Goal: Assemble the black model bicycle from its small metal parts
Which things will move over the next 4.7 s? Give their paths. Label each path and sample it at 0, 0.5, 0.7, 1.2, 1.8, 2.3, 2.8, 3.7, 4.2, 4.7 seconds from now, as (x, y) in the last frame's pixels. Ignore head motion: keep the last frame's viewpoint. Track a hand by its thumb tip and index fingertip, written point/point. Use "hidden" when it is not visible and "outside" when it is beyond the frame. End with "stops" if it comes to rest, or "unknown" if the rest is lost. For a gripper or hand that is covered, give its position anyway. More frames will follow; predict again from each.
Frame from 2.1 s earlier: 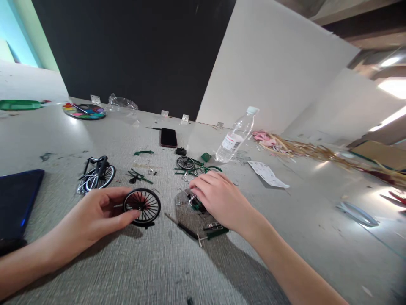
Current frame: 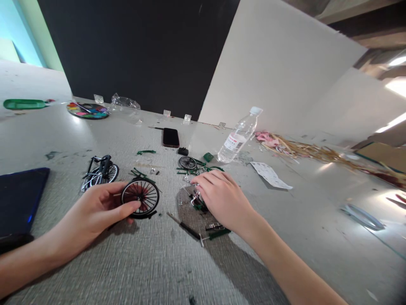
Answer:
black model bicycle wheel with fork: (140, 198) (131, 182) (132, 185) (131, 184) (136, 187) (134, 187) (131, 185) (134, 187) stops
small black-handled screwdriver: (187, 228) hidden hidden hidden (197, 215) stops
left hand: (146, 202)/(148, 197) (136, 183)/(137, 181) (136, 186)/(138, 184) (136, 185)/(137, 185) (140, 190)/(140, 189) (137, 190)/(137, 189) (137, 186)/(136, 185) (138, 189)/(137, 191) stops
right hand: (203, 186)/(193, 184) (169, 217)/(167, 202) (172, 208)/(172, 196) (177, 203)/(177, 194) (189, 193)/(185, 188) (195, 189)/(191, 189) (202, 184)/(199, 186) (197, 194)/(198, 199) (195, 195)/(195, 199) (195, 195)/(194, 200)

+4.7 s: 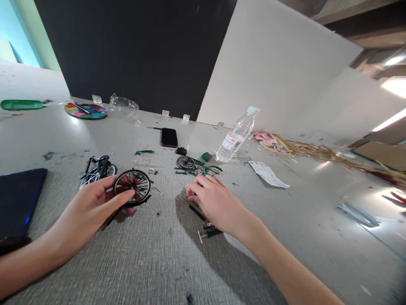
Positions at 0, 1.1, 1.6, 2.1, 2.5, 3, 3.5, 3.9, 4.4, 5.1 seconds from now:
black model bicycle wheel with fork: (133, 187) (134, 189) (142, 200) (143, 201) (144, 201) (144, 201) (144, 201) (143, 199) stops
tiny silver metal part: hidden (186, 196) (158, 202) (149, 207) (148, 205) (149, 206) (150, 206) (167, 189) hidden hidden
left hand: (137, 191)/(135, 192) (142, 192)/(140, 191) (149, 203)/(152, 194) (149, 206)/(152, 200) (150, 205)/(155, 197) (149, 204)/(154, 196) (149, 205)/(151, 201) (149, 202)/(152, 198) (147, 199)/(148, 198) (148, 201)/(148, 200)
right hand: (193, 195)/(192, 200) (187, 179)/(183, 182) (165, 202)/(159, 202) (158, 204)/(151, 203) (157, 203)/(153, 202) (157, 205)/(156, 206) (157, 205)/(161, 206) (170, 192)/(175, 199) (195, 181)/(192, 185) (187, 195)/(189, 198)

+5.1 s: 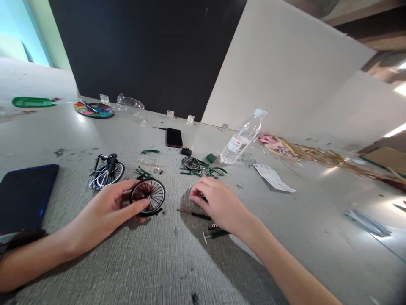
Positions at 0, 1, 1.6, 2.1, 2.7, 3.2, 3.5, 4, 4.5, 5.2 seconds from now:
black model bicycle wheel with fork: (148, 197) (149, 199) (151, 206) (153, 206) (152, 203) (152, 203) (152, 202) (153, 203) (154, 210) (154, 208)
left hand: (155, 200)/(155, 199) (156, 202)/(153, 200) (159, 209)/(155, 212) (159, 211)/(159, 208) (154, 215)/(160, 206) (151, 215)/(155, 209) (154, 211)/(158, 204) (153, 214)/(156, 209) (149, 221)/(151, 219) (151, 217)/(151, 216)
right hand: (192, 196)/(193, 199) (183, 199)/(183, 201) (161, 200)/(160, 203) (161, 201)/(160, 204) (162, 202)/(161, 204) (159, 203)/(162, 205) (161, 204)/(161, 204) (161, 205)/(159, 205) (147, 213)/(161, 205) (153, 209)/(161, 203)

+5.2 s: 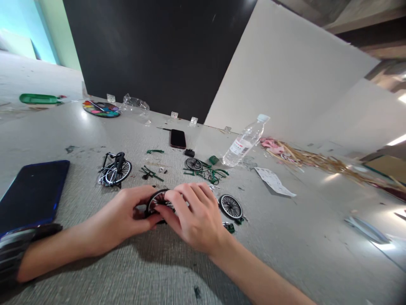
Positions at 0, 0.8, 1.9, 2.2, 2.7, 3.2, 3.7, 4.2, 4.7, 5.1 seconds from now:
black model bicycle wheel with fork: (160, 206) (161, 199) (157, 184) (155, 186) (154, 187) (156, 190) (161, 192) (158, 194) (157, 186) (153, 185)
left hand: (157, 214)/(157, 213) (160, 212)/(163, 207) (162, 194)/(165, 186) (161, 191)/(163, 182) (157, 188)/(160, 178) (156, 189)/(161, 179) (161, 190)/(165, 187) (160, 197)/(163, 198) (155, 188)/(160, 187) (152, 189)/(159, 185)
right hand: (160, 206)/(168, 201) (165, 204)/(166, 199) (166, 185)/(165, 180) (161, 190)/(163, 179) (158, 191)/(161, 177) (159, 196)/(160, 183) (167, 191)/(164, 187) (168, 190)/(164, 187) (165, 189)/(164, 183) (167, 193)/(164, 190)

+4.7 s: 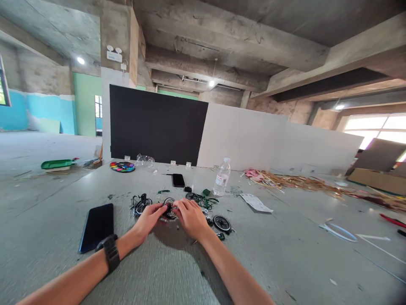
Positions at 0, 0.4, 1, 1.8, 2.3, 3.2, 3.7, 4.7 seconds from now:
black model bicycle wheel with fork: (170, 208) (168, 208) (169, 209) (165, 204) (161, 203) (164, 208) stops
left hand: (170, 206)/(172, 209) (169, 206)/(171, 208) (169, 205)/(172, 209) (171, 213)/(170, 198) (160, 196)/(165, 195) (163, 199)/(168, 199) (163, 199)/(167, 200) (162, 197)/(167, 203)
right hand: (174, 211)/(173, 208) (175, 214)/(173, 213) (178, 211)/(175, 208) (169, 211)/(168, 211) (162, 210)/(161, 209) (166, 207)/(163, 208) (167, 206)/(163, 207) (169, 202)/(170, 199)

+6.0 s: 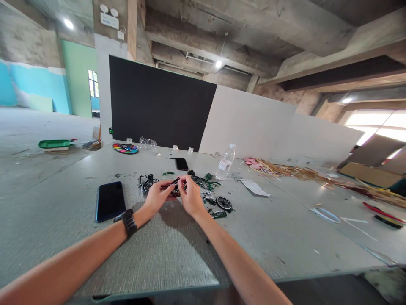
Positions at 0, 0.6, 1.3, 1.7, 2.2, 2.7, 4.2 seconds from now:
black model bicycle wheel with fork: (177, 187) (176, 190) (178, 186) (176, 186) (173, 184) (164, 183) (165, 185)
right hand: (180, 181)/(177, 182) (177, 183)/(175, 185) (180, 180)/(177, 182) (178, 183)/(177, 184) (176, 183)/(174, 181) (173, 195)/(170, 195) (203, 217)/(202, 212)

